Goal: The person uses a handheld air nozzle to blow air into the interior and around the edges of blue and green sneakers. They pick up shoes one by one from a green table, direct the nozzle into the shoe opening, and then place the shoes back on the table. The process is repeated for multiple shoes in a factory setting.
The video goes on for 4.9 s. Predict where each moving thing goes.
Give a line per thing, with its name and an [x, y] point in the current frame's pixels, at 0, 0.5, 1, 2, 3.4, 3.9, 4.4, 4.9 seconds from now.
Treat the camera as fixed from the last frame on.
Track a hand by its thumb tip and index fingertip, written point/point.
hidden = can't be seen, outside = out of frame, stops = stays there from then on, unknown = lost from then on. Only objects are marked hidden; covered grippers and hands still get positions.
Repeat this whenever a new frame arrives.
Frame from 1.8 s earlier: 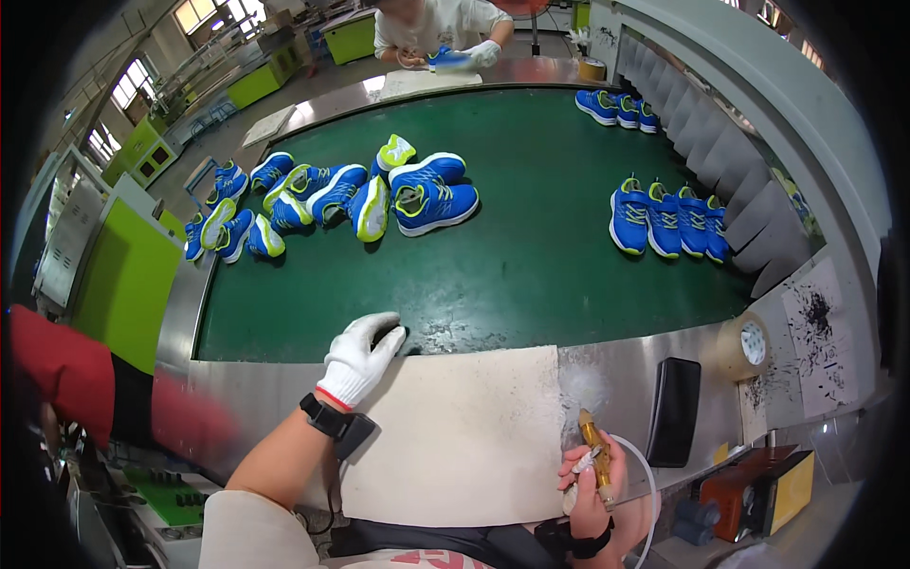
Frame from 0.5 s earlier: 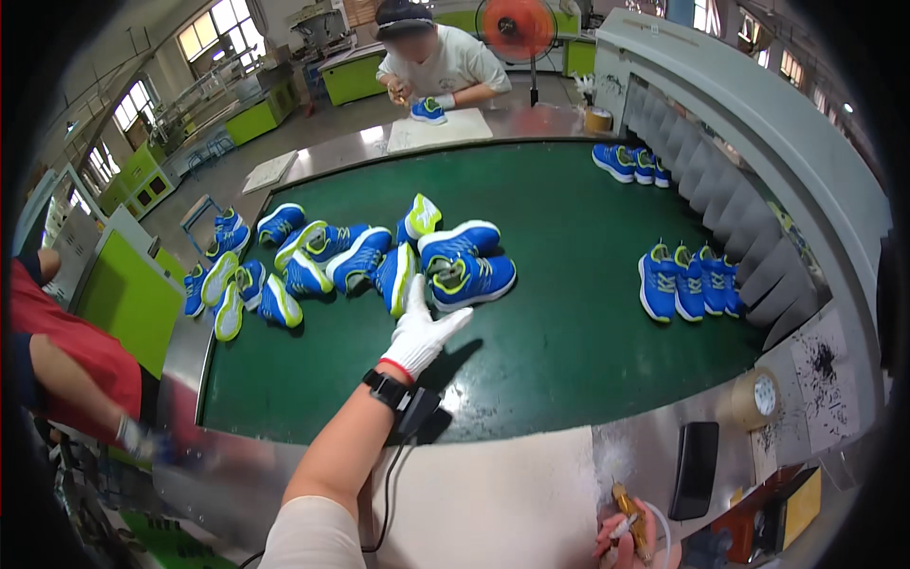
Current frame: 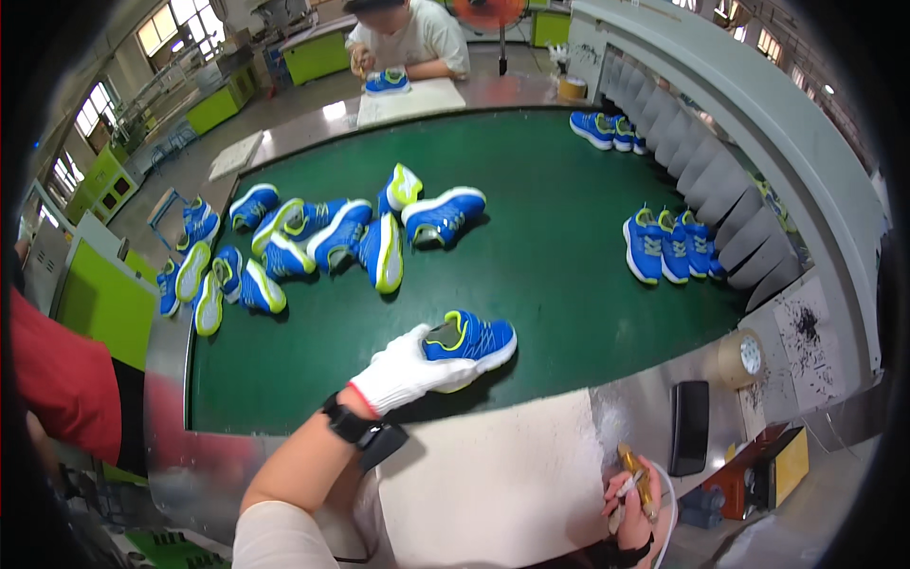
brass air nozzle with hose: [637, 479] [619, 483] [611, 567] [577, 539] outside [611, 568] [628, 485] [627, 486]
blue and green sneaker: [469, 346] [489, 491] [523, 537] [530, 464] [560, 525] [566, 483] [566, 316] [636, 249]
left hand: [478, 372]/[444, 343] [475, 449]/[451, 425] [522, 535]/[527, 490] [501, 433]/[501, 401] [576, 559]/[600, 547] [604, 494]/[628, 507] [559, 320]/[566, 326] [489, 216]/[491, 189]
right hand: [635, 487]/[645, 458] [609, 497]/[624, 459] outside/[617, 546] outside/[581, 528] outside outside/[619, 562] [626, 502]/[626, 478] [633, 508]/[625, 476]

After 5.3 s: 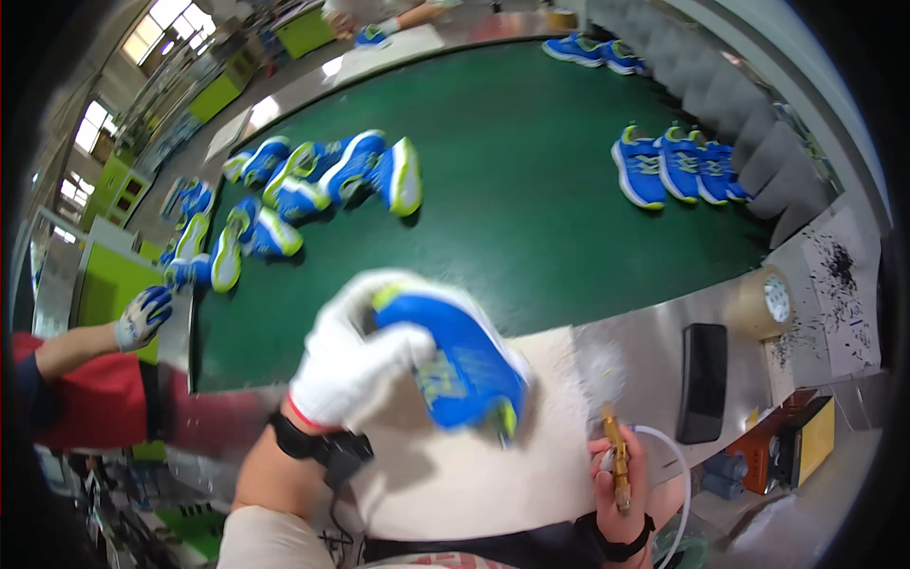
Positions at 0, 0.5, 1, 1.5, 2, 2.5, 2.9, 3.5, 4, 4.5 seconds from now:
brass air nozzle with hose: [616, 455] [569, 548] [572, 509] [578, 504] [512, 547] outside [599, 552] [623, 447] [616, 440] [569, 513]
blue and green sneaker: [455, 356] [505, 492] [507, 427] [466, 441] [476, 469] [531, 490] [565, 457] [550, 218] [580, 156] [580, 156]
blue and green sneaker: [397, 176] [397, 176] [397, 176] [397, 176] [397, 176] [397, 176] [397, 176] [397, 176] [396, 151] [428, 477]
left hand: [434, 338]/[425, 280] [511, 512]/[541, 455] [507, 418]/[516, 364] [405, 389]/[422, 367] [417, 504]/[464, 505] [550, 527]/[590, 517] [590, 453]/[633, 474] [549, 234]/[549, 260] [408, 198]/[422, 179] [408, 457]/[399, 398]
right hand: [602, 472]/[622, 427] outside/[580, 536] outside/[581, 501] [609, 546]/[574, 499] outside/[510, 533] outside/[610, 562] outside/[610, 542] [627, 478]/[624, 438] [630, 472]/[614, 434] [542, 547]/[575, 486]

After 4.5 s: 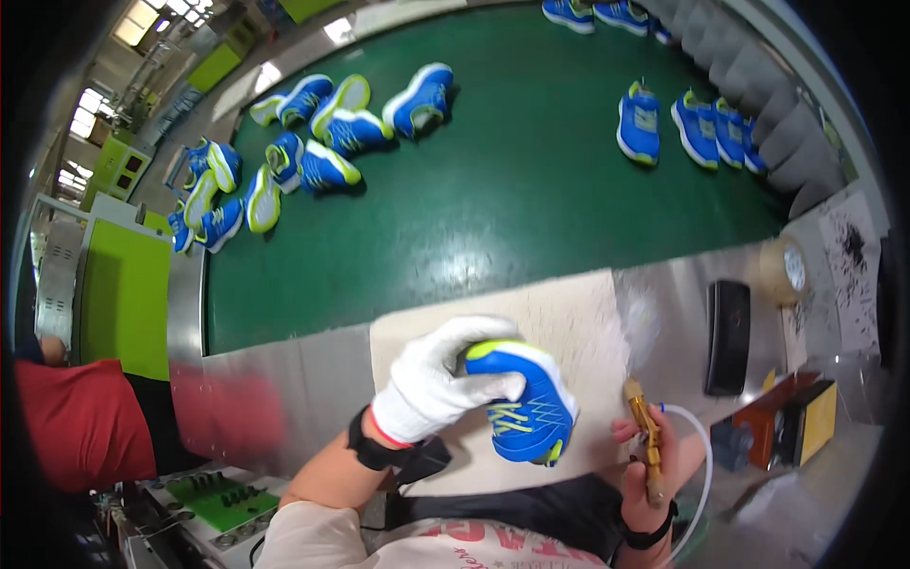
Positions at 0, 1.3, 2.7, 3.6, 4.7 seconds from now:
brass air nozzle with hose: [646, 438] [613, 469] [645, 517] [662, 405] [580, 524]
blue and green sneaker: [523, 401] [495, 394] [614, 416] [607, 129] [607, 129]
blue and green sneaker: [419, 100] [419, 100] [419, 100] [419, 100] [523, 453]
left hand: [511, 378]/[499, 319] [445, 311]/[465, 305] [639, 423]/[669, 438] [559, 111]/[538, 98] [532, 475]/[550, 411]
right hand: [623, 473]/[648, 414] [641, 513]/[608, 465] outside/[647, 513] [666, 435]/[662, 404] outside/[603, 515]

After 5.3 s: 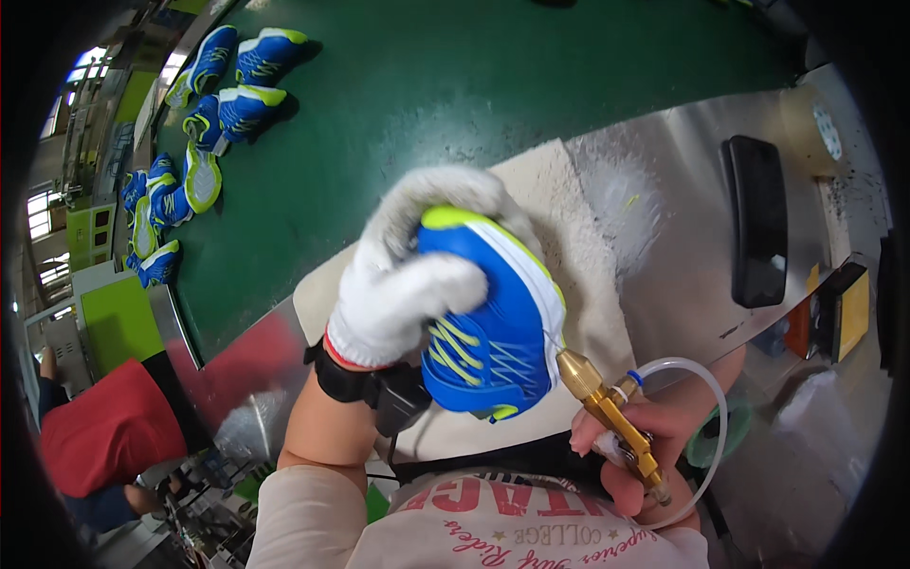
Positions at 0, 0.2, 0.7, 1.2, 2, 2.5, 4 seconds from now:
brass air nozzle with hose: [611, 420] [594, 423] [608, 405] [556, 493] [645, 480] [691, 358] [585, 526]
blue and green sneaker: [491, 316] [465, 304] [432, 346] [476, 376] [569, 332] [443, 153] outside
blue and green sneaker: [270, 54] [270, 54] [270, 54] [270, 54] [270, 54] [270, 54] [457, 452]
left hand: [481, 286]/[487, 196] [394, 236]/[435, 170] [343, 361]/[386, 334] [419, 446]/[501, 429] [633, 368]/[686, 366] [431, 191]/[481, 199] [477, 496]/[511, 406]
right hand: [619, 527]/[626, 408] [618, 528]/[601, 407] [658, 457]/[601, 403] [533, 561]/[552, 476] [589, 560]/[655, 472] [695, 428]/[699, 337] outside/[604, 526]

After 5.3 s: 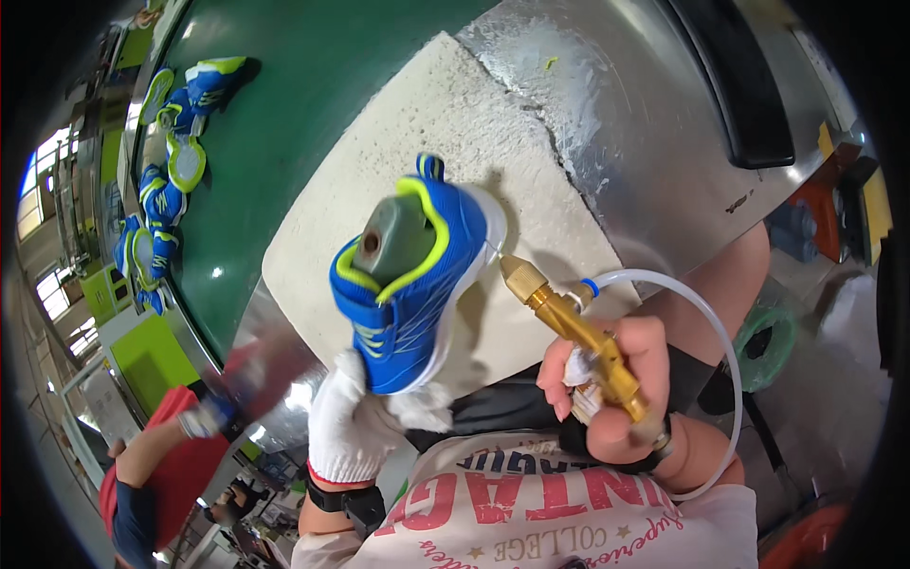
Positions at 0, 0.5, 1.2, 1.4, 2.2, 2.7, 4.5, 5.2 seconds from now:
brass air nozzle with hose: [580, 341] [634, 451] [647, 399] [630, 379] [625, 185] [575, 336] [513, 444] [652, 485]
blue and green sneaker: [415, 277] [476, 312] [491, 203] [402, 160] outside stops
blue and green sneaker: [213, 81] [213, 81] [213, 81] [213, 81] [219, 67] [330, 346] [407, 333] [488, 376]
left hand: [332, 355]/[400, 336] [459, 385]/[558, 354] [549, 199]/[683, 245] [496, 199]/[578, 212] [242, 66]/[233, 31] [324, 349]/[279, 235] [339, 392]/[429, 379] [538, 414]/[636, 360]
right hand: [598, 440]/[566, 337] [631, 549]/[627, 441] [596, 496]/[639, 399] [618, 490]/[633, 372] [638, 243]/[627, 181] [553, 444]/[592, 276] [491, 506]/[503, 423] outside/[664, 465]

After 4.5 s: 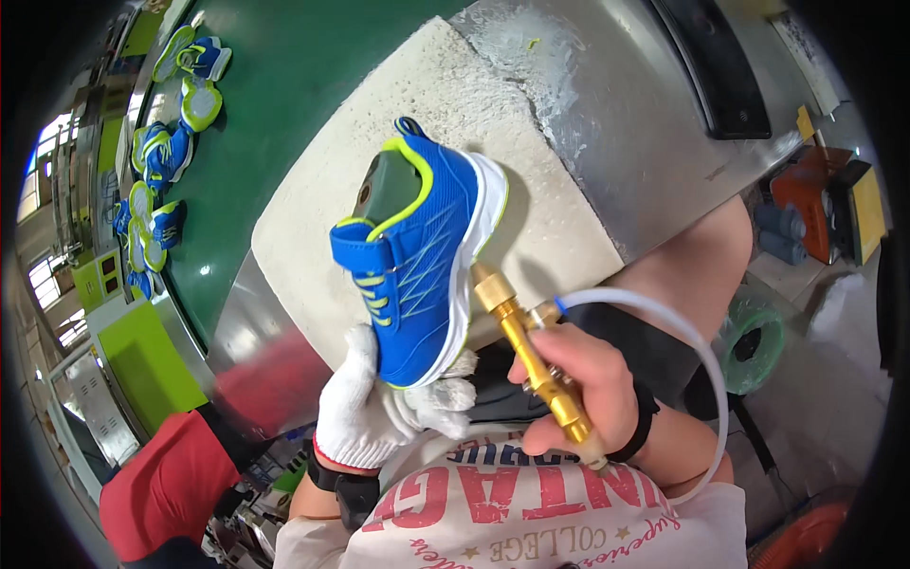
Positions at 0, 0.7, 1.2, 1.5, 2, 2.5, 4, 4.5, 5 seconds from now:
brass air nozzle with hose: [537, 367] [693, 401] [665, 355] [639, 156] [601, 127] [586, 126] [398, 292] [436, 321] [463, 331]
blue and green sneaker: [419, 259] [534, 233] [468, 139] [312, 47] outside outside outside hidden hidden
blue and green sneaker: [205, 58] [205, 58] [205, 58] [205, 58] [205, 58] [213, 65] [270, 248] [277, 235] [322, 274]
left hand: [339, 324]/[437, 317] [580, 282]/[662, 253] [558, 158]/[625, 186] [308, 71]/[363, 68] [207, 20]/[183, 53] [223, 78]/[187, 78] [271, 281]/[277, 155] [219, 212]/[259, 135] [202, 234]/[243, 198]
right hand: [509, 455]/[530, 332] [691, 515]/[700, 383] [617, 468]/[682, 342] [668, 224]/[649, 129] [618, 162]/[615, 116] [600, 152]/[594, 108] [424, 499]/[394, 278] [467, 476]/[422, 296] [515, 425]/[469, 300]

